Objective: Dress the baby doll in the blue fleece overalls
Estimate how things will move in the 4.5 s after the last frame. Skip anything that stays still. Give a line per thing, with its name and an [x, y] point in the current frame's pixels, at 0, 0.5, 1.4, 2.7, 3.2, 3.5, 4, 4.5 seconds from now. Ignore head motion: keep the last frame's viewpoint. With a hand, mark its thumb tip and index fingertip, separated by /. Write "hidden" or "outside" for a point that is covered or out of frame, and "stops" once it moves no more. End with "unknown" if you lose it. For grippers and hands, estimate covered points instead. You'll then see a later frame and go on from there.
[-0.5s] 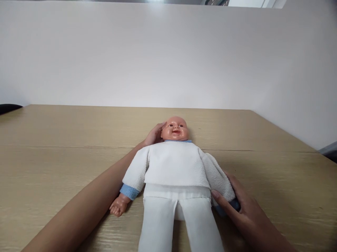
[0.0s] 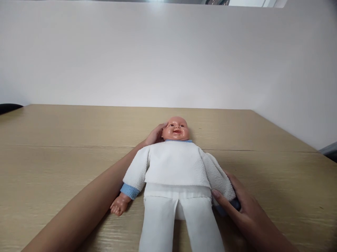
baby doll in white top: [177, 186] [178, 184] [175, 181] [176, 167] stops
left hand: [169, 122]/[179, 127] [169, 122]/[179, 128] [165, 124]/[171, 125] unknown

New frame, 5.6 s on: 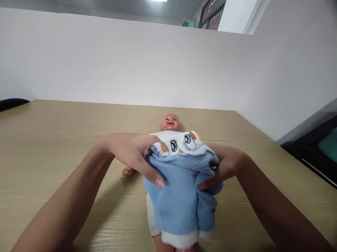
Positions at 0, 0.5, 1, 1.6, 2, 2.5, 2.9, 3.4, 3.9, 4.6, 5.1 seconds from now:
blue fleece overalls: [182, 183] [186, 172] [194, 192] [178, 228] [171, 204] [173, 227] [170, 236] [166, 235] [169, 203] [176, 209] [180, 211]
left hand: [155, 195]/[166, 180] [173, 173]/[176, 165] [169, 205]/[161, 203] [165, 220]/[158, 208] [157, 195]/[154, 188] [153, 223]/[154, 208] [155, 235]/[158, 218] [152, 232]/[149, 212] [143, 195]/[145, 186] [169, 190]/[167, 168] [174, 208]/[179, 175]
right hand: [203, 199]/[180, 177] [209, 210]/[192, 193] [208, 241]/[169, 176] [182, 225]/[178, 215] [175, 198]/[171, 190] [180, 229]/[183, 227] [177, 231]/[174, 218] [178, 237]/[167, 207] [165, 207]/[164, 190] [187, 200]/[179, 183] [193, 188]/[183, 178]

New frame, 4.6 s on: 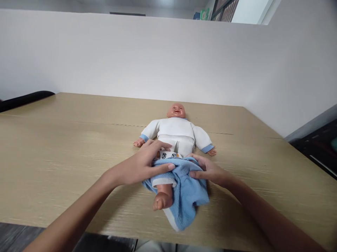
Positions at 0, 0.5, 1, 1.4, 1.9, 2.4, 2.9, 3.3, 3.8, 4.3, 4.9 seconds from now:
blue fleece overalls: [179, 182] [183, 183] [185, 178] [184, 180] [184, 185] [185, 183] [186, 186] [183, 175] [182, 175] [187, 188] [186, 203]
left hand: [174, 165]/[173, 150] [178, 178]/[183, 155] [174, 183]/[182, 175] [180, 175]/[181, 173] [184, 181]/[187, 182] [174, 180]/[180, 174] [165, 201]/[175, 193] [179, 177]/[189, 178] [189, 172]/[194, 174] [189, 184]/[188, 172] [184, 192]/[188, 172]
right hand: [189, 176]/[182, 165] [195, 167]/[186, 161] [204, 158]/[193, 154] [202, 177]/[194, 175] [205, 209]/[182, 183] [205, 188]/[190, 183] [223, 231]/[190, 195] [208, 183]/[204, 186] [198, 161]/[197, 167] [196, 190]/[197, 181] [192, 198]/[192, 181]

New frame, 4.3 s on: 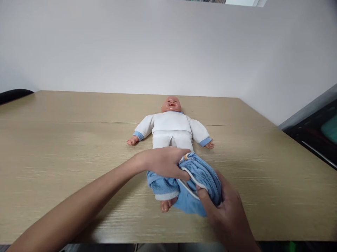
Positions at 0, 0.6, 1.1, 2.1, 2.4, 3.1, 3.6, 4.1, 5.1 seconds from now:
blue fleece overalls: [187, 185] [187, 199] [187, 199] [187, 182] [182, 179] [175, 170] [178, 166] [177, 164] [172, 163]
left hand: [188, 181]/[187, 168] [184, 189]/[187, 168] [186, 195]/[191, 169] [187, 184]/[190, 171] [182, 191]/[180, 165] [161, 172]/[164, 160] [158, 165]/[164, 162] [157, 156]/[165, 151] [154, 154]/[160, 147]
right hand: [197, 186]/[197, 177] [193, 194]/[191, 176] [204, 196]/[199, 185] [206, 183]/[204, 170] [205, 186]/[200, 173] [192, 149]/[188, 151] [192, 149]/[186, 146] [192, 147]/[185, 142] [192, 149]/[189, 149]

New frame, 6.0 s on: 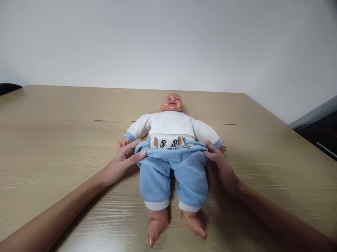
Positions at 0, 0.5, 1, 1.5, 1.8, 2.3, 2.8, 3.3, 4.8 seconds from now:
baby doll in white top: [172, 137] [173, 140] [171, 141] [170, 141] [169, 142] [172, 141] [171, 143] [170, 140] [172, 145]
blue fleece overalls: [173, 168] [173, 154] [168, 159] [167, 159] [166, 160] [172, 161] [170, 163] [171, 158] [172, 164]
left hand: [144, 152]/[152, 149] [155, 125]/[156, 130] [159, 128]/[160, 130] [157, 128]/[155, 135] [153, 131]/[152, 136] [150, 132]/[155, 132] [150, 137]/[151, 140] [149, 132]/[150, 135] [147, 130]/[147, 134]
right hand: [203, 152]/[201, 154] [197, 136]/[197, 137] [198, 141]/[192, 140] [192, 132]/[187, 135] [192, 134]/[189, 139] [197, 131]/[192, 133] [194, 149]/[194, 148] [197, 135]/[191, 133] [198, 136]/[198, 143]

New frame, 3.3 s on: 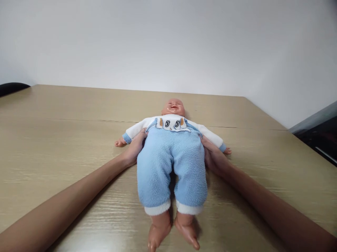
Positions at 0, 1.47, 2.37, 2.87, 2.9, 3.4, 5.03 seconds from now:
left hand: [151, 132]/[152, 135] [150, 129]/[149, 134] [146, 126]/[147, 127] [143, 126]/[145, 128] [143, 126]/[144, 128] [133, 129]/[135, 127] unknown
right hand: [198, 136]/[192, 133] [199, 137]/[199, 144] [143, 114]/[149, 113] unknown

